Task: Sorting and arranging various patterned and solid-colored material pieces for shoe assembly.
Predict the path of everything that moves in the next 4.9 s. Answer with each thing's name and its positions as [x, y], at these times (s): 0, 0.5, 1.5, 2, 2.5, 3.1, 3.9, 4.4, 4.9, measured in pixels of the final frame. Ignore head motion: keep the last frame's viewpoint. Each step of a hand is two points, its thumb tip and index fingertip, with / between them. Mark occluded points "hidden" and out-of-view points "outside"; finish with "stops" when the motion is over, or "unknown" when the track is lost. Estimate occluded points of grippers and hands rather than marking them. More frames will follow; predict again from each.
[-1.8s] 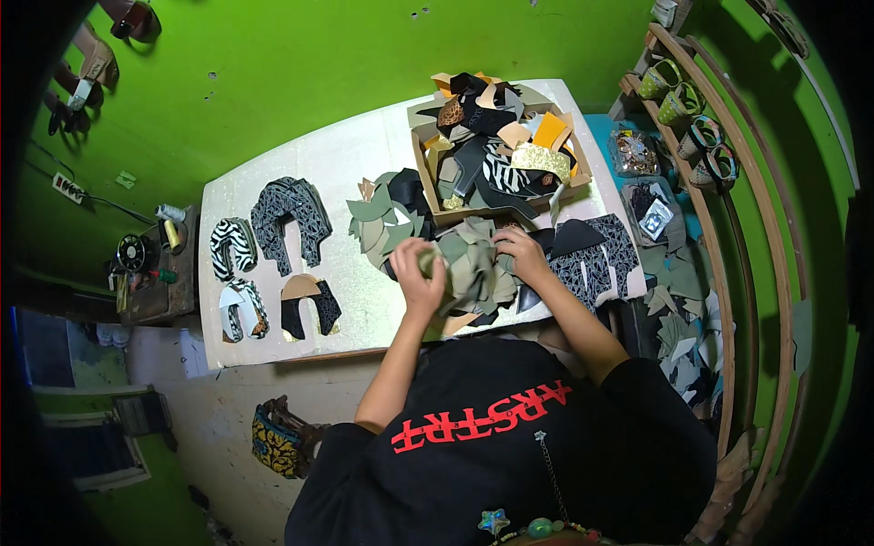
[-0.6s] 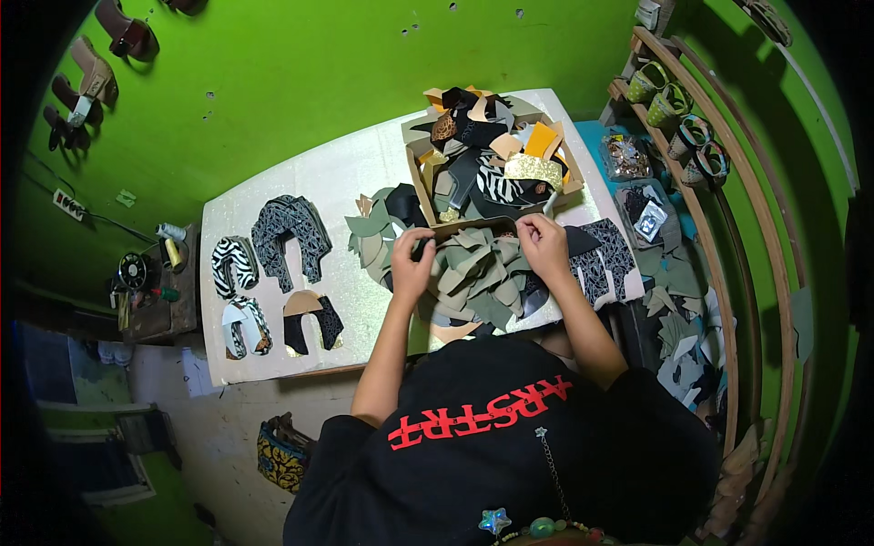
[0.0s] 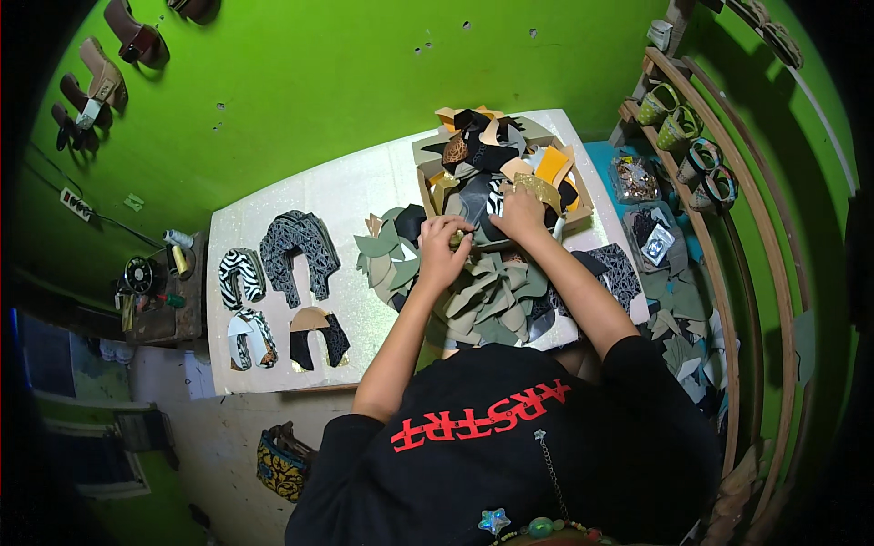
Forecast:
zebra-print U-shaped piece: [497, 198] [497, 189] [473, 223] [472, 219] [470, 224] [470, 224] [395, 225] [447, 177] [465, 298]
bunch of black shoe-upper pieces: [475, 205] [474, 203] [453, 226] [458, 229] [458, 233] [460, 238] [445, 238] [459, 240] [461, 237]
small zebra-print scrap: hidden hidden hidden hidden hidden hidden [357, 256] [374, 263] hidden
left hand: [469, 240]/[468, 230] [462, 220]/[462, 211] [444, 217]/[458, 218] [455, 238]/[454, 228] [419, 220]/[400, 218] [416, 208]/[421, 204] [383, 254]/[372, 232] [385, 256]/[381, 244] [407, 225]/[405, 227]
right hand: [496, 218]/[509, 199] [497, 212]/[499, 211] [495, 216]/[494, 205] [495, 225]/[494, 202] [495, 198]/[476, 183] [474, 183]/[466, 147] [454, 235]/[456, 220] [490, 216]/[491, 203] [505, 295]/[516, 290]

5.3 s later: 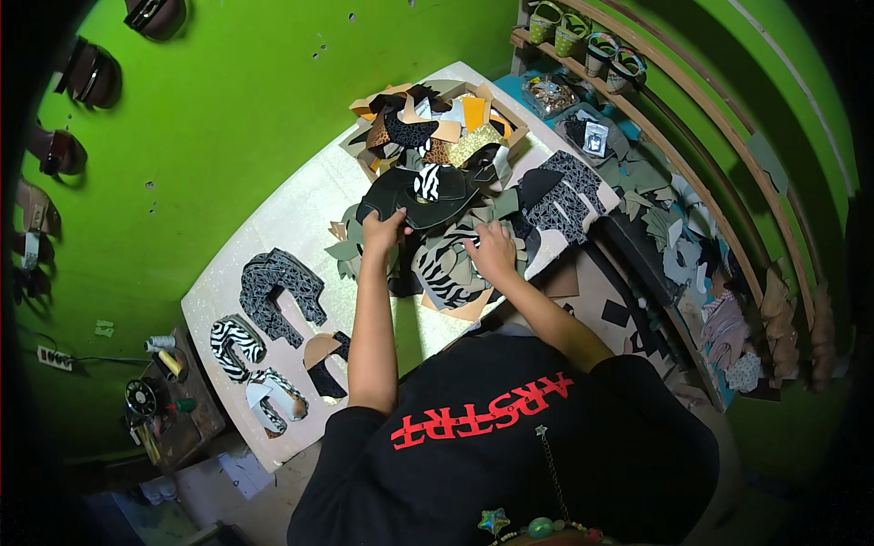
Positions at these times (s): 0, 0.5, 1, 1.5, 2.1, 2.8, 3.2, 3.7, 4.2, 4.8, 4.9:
zebra-print U-shaped piece: [442, 265] [454, 250] [454, 250] [454, 250] [454, 250] [454, 250] [435, 277] [415, 309] [390, 337] [307, 404] [289, 407]
bunch of black shoe-upper pieces: [423, 198] [400, 166] [409, 122] [388, 88] [430, 95] [446, 118] stops
zebra-print strip with pale backing: hidden hidden hidden hidden [505, 146] [448, 180] [440, 216] [475, 241] [439, 273] [339, 355] [319, 361]
left hand: [405, 208]/[396, 213] [382, 178]/[376, 171] [397, 146]/[388, 131] [368, 116]/[360, 113] [408, 108]/[399, 105] [414, 244]/[408, 239] [432, 269]/[423, 268] [414, 295]/[410, 292] [380, 332]/[383, 323] [309, 401]/[305, 391] [295, 413]/[288, 403]
right hand: [467, 244]/[479, 233] [472, 232]/[488, 207] [440, 161]/[449, 119] [466, 142]/[470, 119] [524, 146]/[520, 146] [463, 193]/[469, 193] [450, 239]/[461, 237] [466, 267]/[470, 249] [431, 285]/[429, 278] [338, 372]/[332, 359] [319, 380]/[314, 366]

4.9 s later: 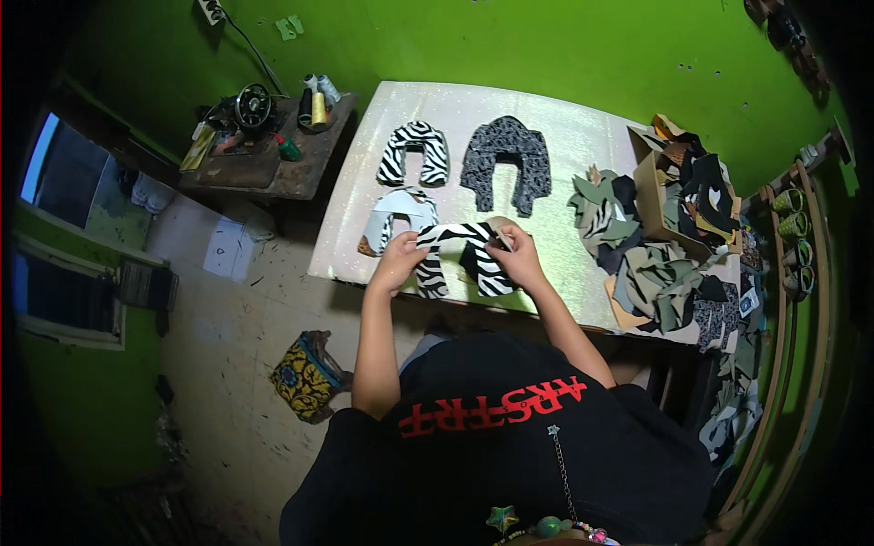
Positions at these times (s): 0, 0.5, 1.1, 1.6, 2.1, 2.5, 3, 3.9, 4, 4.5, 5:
zebra-print U-shaped piece: [457, 243] [403, 211] [405, 208] [402, 211] [407, 211] stops
zebra-print strip with pale backing: [501, 238] [429, 215] [410, 199] [408, 205] [409, 204] [414, 202] [421, 206] hidden hidden hidden hidden
olive-green U-shaped piece: hidden hidden hidden hidden hidden hidden hidden hidden hidden [673, 260] [643, 213]
left hand: [425, 252]/[424, 239] [379, 223]/[375, 217] [399, 216]/[398, 214] [396, 220]/[397, 211] [392, 215]/[387, 203] [403, 220]/[398, 196] [408, 220]/[414, 186] [583, 267]/[587, 245] [596, 270]/[602, 249] [618, 271]/[622, 251] [633, 240]/[622, 194]
right hand: [485, 250]/[492, 237] [430, 228]/[439, 211] [421, 210]/[431, 202] [423, 211]/[429, 202] [425, 214]/[431, 205] [428, 212]/[438, 206] [473, 228]/[479, 216] [643, 287]/[660, 280] [664, 288]/[684, 282] [687, 255]/[692, 250] [670, 219]/[667, 212]

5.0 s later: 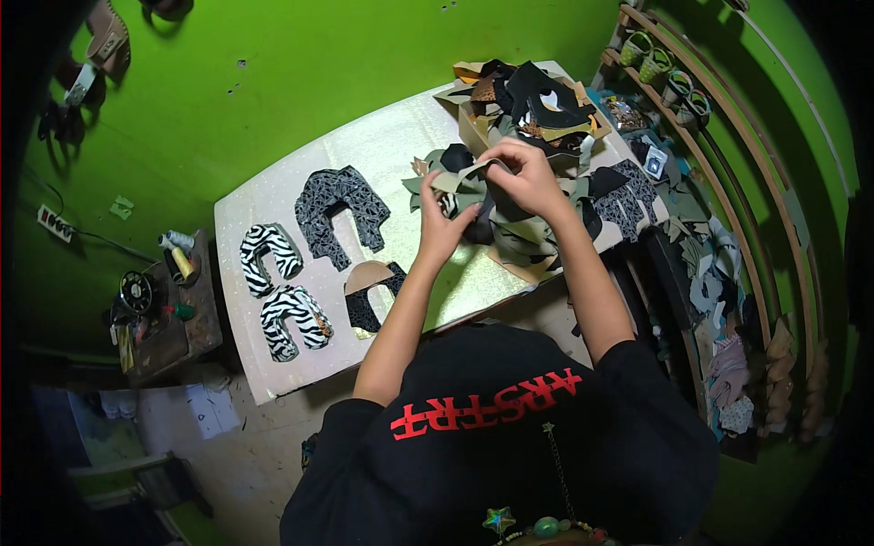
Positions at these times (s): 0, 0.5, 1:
olive-green U-shaped piece: [467, 180] [400, 240] [382, 288]
left hand: [477, 208]/[442, 174] [369, 256]/[374, 252] [361, 302]/[358, 298]
right hand: [492, 169]/[485, 164] [415, 222]/[423, 224] [404, 279]/[409, 270]

